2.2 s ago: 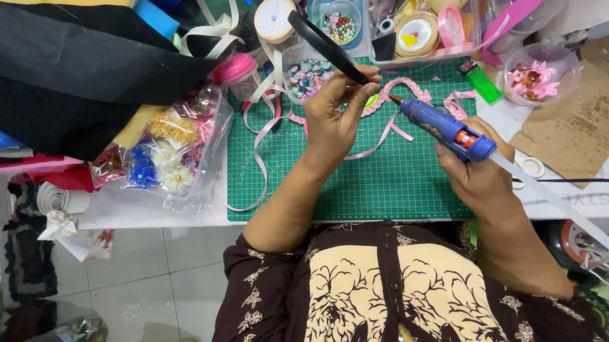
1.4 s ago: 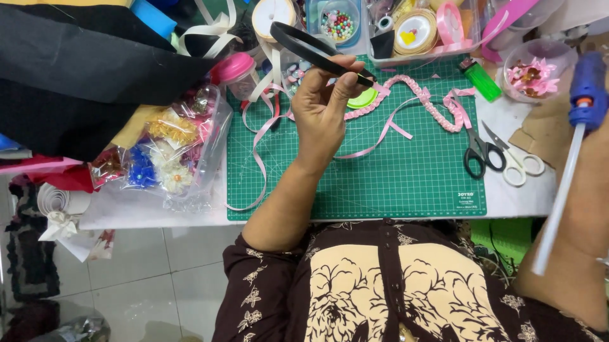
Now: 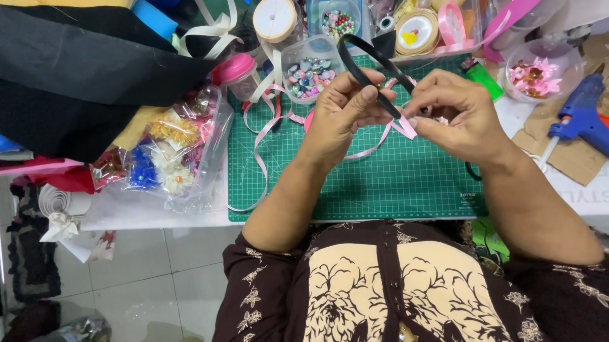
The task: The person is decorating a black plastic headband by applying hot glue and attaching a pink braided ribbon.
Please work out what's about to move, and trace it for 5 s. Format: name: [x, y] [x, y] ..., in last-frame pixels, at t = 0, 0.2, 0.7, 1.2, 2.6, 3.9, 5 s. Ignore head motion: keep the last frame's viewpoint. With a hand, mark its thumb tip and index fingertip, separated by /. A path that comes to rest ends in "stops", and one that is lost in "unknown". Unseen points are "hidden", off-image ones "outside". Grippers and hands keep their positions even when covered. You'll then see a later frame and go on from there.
black plastic headband: [366, 65] [376, 63] [378, 58] [374, 56] [375, 53] [351, 63] [374, 46]
short pink ribbon piece: [407, 125] [409, 125] [404, 126] [401, 115] [399, 108] [389, 98] [400, 115]
left hand: [375, 91]/[381, 80] [379, 94]/[387, 82] [380, 94]/[386, 83] [380, 93]/[385, 83] [391, 94]/[395, 81] [370, 86]/[374, 75] [374, 108]/[379, 97]
right hand: [407, 120]/[405, 113] [408, 117]/[405, 113] [405, 123]/[404, 115] [401, 118]/[404, 110] [401, 111]/[404, 111] [439, 96]/[421, 94] [412, 118]/[414, 119]

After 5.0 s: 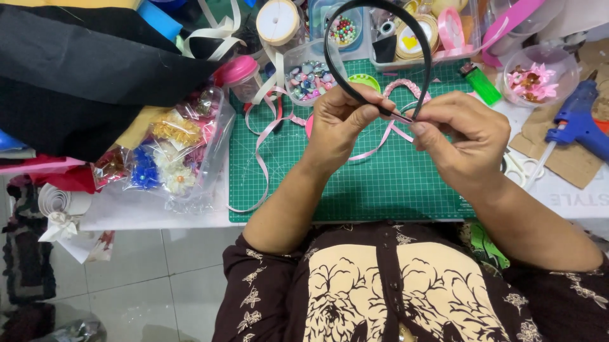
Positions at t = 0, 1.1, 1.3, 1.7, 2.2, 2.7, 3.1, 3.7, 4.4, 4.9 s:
black plastic headband: [376, 49] [432, 47] [426, 48] [393, 60] [349, 64] [354, 69] [356, 76] [366, 82] [355, 80] [360, 79]
short pink ribbon piece: [402, 133] [402, 133] [402, 133] [402, 133] [402, 133] [398, 133] [411, 119] [423, 104] [403, 102] [400, 101]
left hand: [376, 110]/[380, 100] [393, 102]/[392, 69] [370, 85]/[366, 64] [397, 104]/[393, 113] [354, 77]/[358, 70] [356, 77]/[361, 69] [363, 81]/[365, 72] [383, 92]/[383, 83] [390, 96]/[384, 78] [395, 103]/[378, 75]
right hand: [412, 120]/[415, 121] [460, 93]/[451, 85] [433, 104]/[444, 110] [399, 120]/[408, 118] [402, 142]/[410, 131] [409, 134]/[412, 134] [418, 123]/[422, 125] [428, 106]/[429, 109] [416, 106]/[407, 110] [410, 108]/[401, 105]

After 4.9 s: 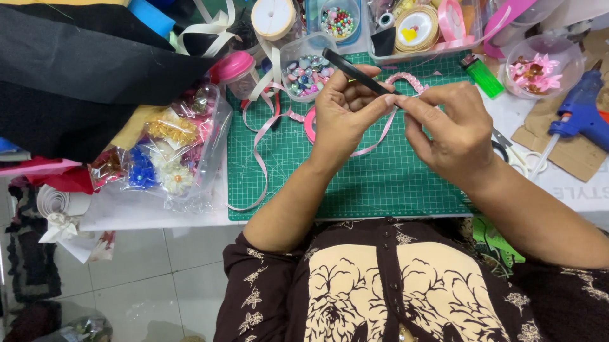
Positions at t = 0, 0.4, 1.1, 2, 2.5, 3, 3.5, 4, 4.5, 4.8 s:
black plastic headband: [358, 73] [354, 72] [364, 77] [371, 69] [377, 67] [390, 61] [390, 59] [390, 58] [388, 62] [385, 67]
short pink ribbon piece: [398, 100] [404, 106] [403, 114] [399, 113] [398, 117] [403, 126] [405, 128] [405, 125] [404, 126] [403, 130]
left hand: [395, 98]/[376, 70] [389, 98]/[375, 74] [400, 112]/[386, 83] [396, 103]/[382, 70] [397, 108]/[387, 77] [403, 119]/[398, 90] [404, 124]/[397, 103] [402, 121]/[400, 107] [402, 122]/[395, 93] [405, 125]/[397, 95]
right hand: [410, 103]/[401, 100] [413, 119]/[406, 92] [404, 118]/[407, 120] [403, 117]/[404, 116] [402, 116]/[404, 117] [409, 116]/[412, 117] [413, 126]/[424, 118] [404, 121]/[423, 117] [401, 121]/[420, 114] [406, 119]/[416, 114]

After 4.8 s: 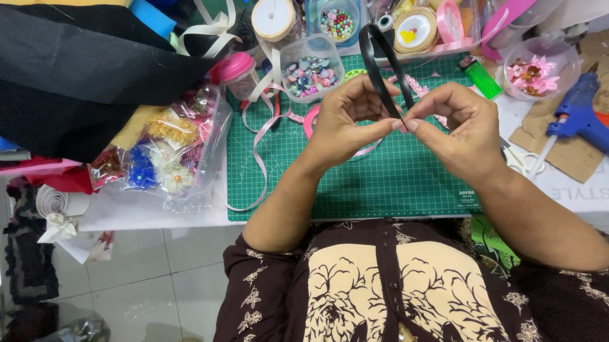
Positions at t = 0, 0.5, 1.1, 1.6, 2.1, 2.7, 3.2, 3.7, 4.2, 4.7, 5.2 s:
black plastic headband: [384, 68] [381, 73] [375, 72] [363, 81] [394, 102] [397, 115] [386, 113] [389, 113] [383, 99] [380, 96] [369, 90]
short pink ribbon piece: [402, 128] [401, 130] [401, 125] [432, 110] [439, 115] [426, 116] [412, 109] [405, 115] stops
left hand: [404, 126]/[396, 95] [401, 126]/[395, 98] [402, 121]/[396, 88] [392, 104]/[386, 85] [409, 125]/[417, 113] [405, 119]/[415, 118] [405, 113]/[402, 123] [405, 114]/[407, 121] [403, 115]/[407, 112] [404, 114]/[407, 117] [402, 113]/[404, 110]
right hand: [405, 120]/[415, 114] [407, 122]/[417, 113] [401, 126]/[405, 123] [433, 117]/[438, 118] [437, 120]/[442, 120] [430, 121]/[427, 127] [414, 117]/[410, 120] [405, 129]/[398, 130] [409, 112]/[414, 109] [406, 107]/[414, 106] [407, 108]/[412, 110]

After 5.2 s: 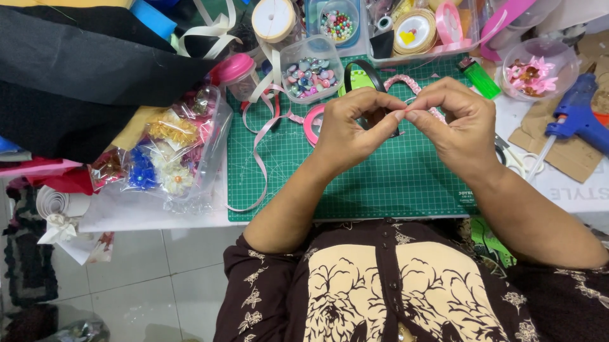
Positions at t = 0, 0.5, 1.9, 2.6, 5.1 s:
black plastic headband: [369, 91] [375, 89] [378, 95] [375, 93] [377, 114]
short pink ribbon piece: [405, 112] [403, 112] [408, 108] [401, 118] [385, 117]
left hand: [402, 113]/[404, 111] [399, 106]/[401, 105] [405, 110]/[409, 106] [401, 108]/[400, 111] [380, 116]/[372, 127]
right hand: [407, 109]/[412, 111] [400, 119]/[405, 106] [407, 112]/[411, 112] [416, 107]/[411, 108] unknown

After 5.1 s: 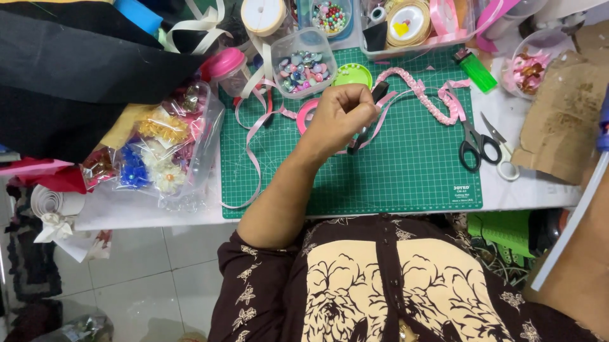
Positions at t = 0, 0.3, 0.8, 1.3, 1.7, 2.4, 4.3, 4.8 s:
blue hot glue gun: hidden [539, 115] [452, 142] [456, 138] [460, 138] [461, 139] hidden [580, 110]
short pink ribbon piece: [379, 110] [380, 111] [385, 111] [388, 106] [390, 106] [390, 107] stops
brown cardboard sheet: [565, 118] [565, 118] [565, 118] [565, 118] [565, 118] [565, 118] hidden [559, 151]
clear round tub of pink flowers: [535, 65] [535, 65] [535, 65] [535, 65] [535, 65] [535, 65] [535, 65] [547, 80]

